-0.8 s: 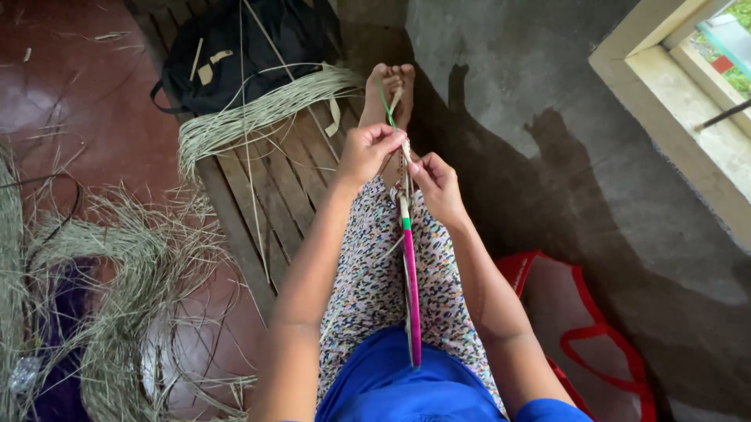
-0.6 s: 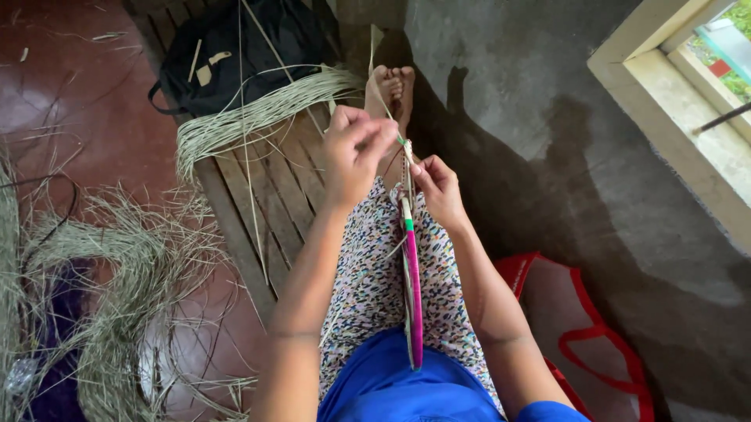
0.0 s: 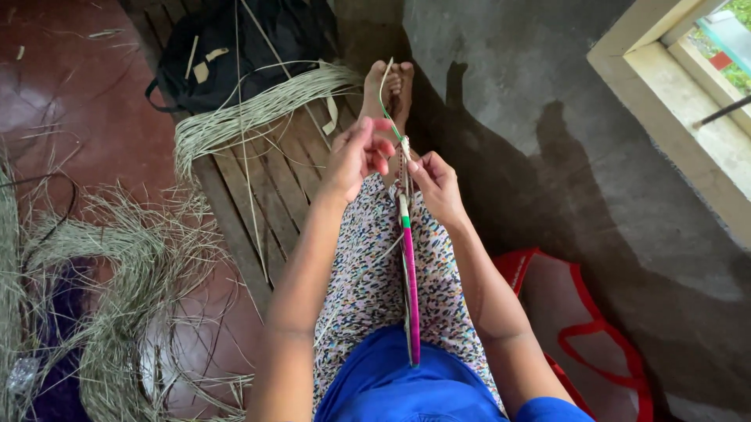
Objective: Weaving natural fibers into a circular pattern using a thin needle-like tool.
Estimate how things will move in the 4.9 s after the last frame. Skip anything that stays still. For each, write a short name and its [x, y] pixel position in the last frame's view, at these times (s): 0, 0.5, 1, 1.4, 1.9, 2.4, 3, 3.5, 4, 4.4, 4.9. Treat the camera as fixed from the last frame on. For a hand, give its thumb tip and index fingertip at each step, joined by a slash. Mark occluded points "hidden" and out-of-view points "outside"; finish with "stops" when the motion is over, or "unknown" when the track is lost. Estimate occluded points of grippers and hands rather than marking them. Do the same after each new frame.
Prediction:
green fiber strip: [394, 129] [396, 168] [399, 145] [388, 192] [392, 166] [388, 140] [390, 132] stops
pale fiber strand: [391, 250] [383, 258] [383, 255] [374, 264] [362, 277] stops
left hand: [368, 118]/[389, 121] [398, 186]/[398, 181] [368, 125]/[385, 136] [396, 164]/[393, 154] [401, 187]/[397, 180] [385, 138]/[380, 138] [392, 144]/[388, 142] [392, 148]/[387, 147] [391, 141]/[385, 142] stops
right hand: [410, 163]/[413, 172] [407, 165]/[410, 174] [407, 164]/[410, 175] [405, 165]/[407, 174] [404, 167]/[406, 175] [404, 170]/[407, 179] [405, 172]/[408, 182] stops

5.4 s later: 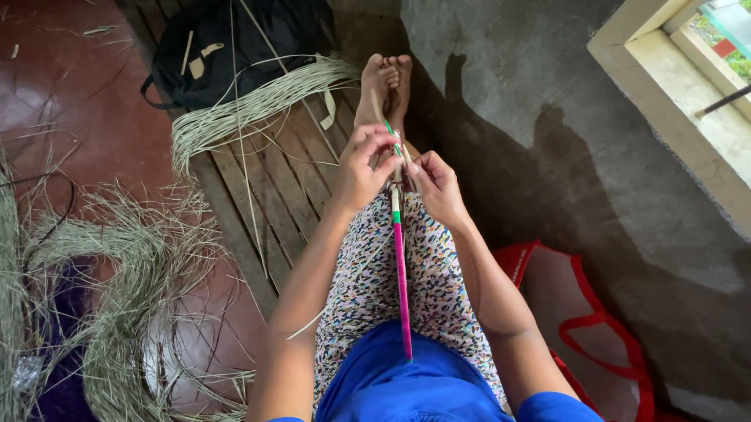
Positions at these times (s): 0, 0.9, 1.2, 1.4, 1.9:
woven disc with pink rim: [399, 246] [398, 246] [402, 247] [404, 247] [414, 244]
thin needle-like tool: [408, 158] [417, 145] [409, 158] [420, 183] [486, 162]
green fiber strip: [391, 132] [392, 162] [398, 154] [404, 162] [418, 170]
pale fiber strand: [354, 270] [333, 214] [346, 280] [359, 275] [361, 275]
left hand: [405, 154]/[397, 140] [399, 195]/[399, 195] [379, 177]/[384, 168] [389, 144]/[399, 128] [421, 157]/[420, 130]
right hand: [404, 164]/[405, 171] [398, 165]/[409, 170] [392, 171]/[401, 182] [404, 197]/[415, 206] [481, 170]/[470, 163]

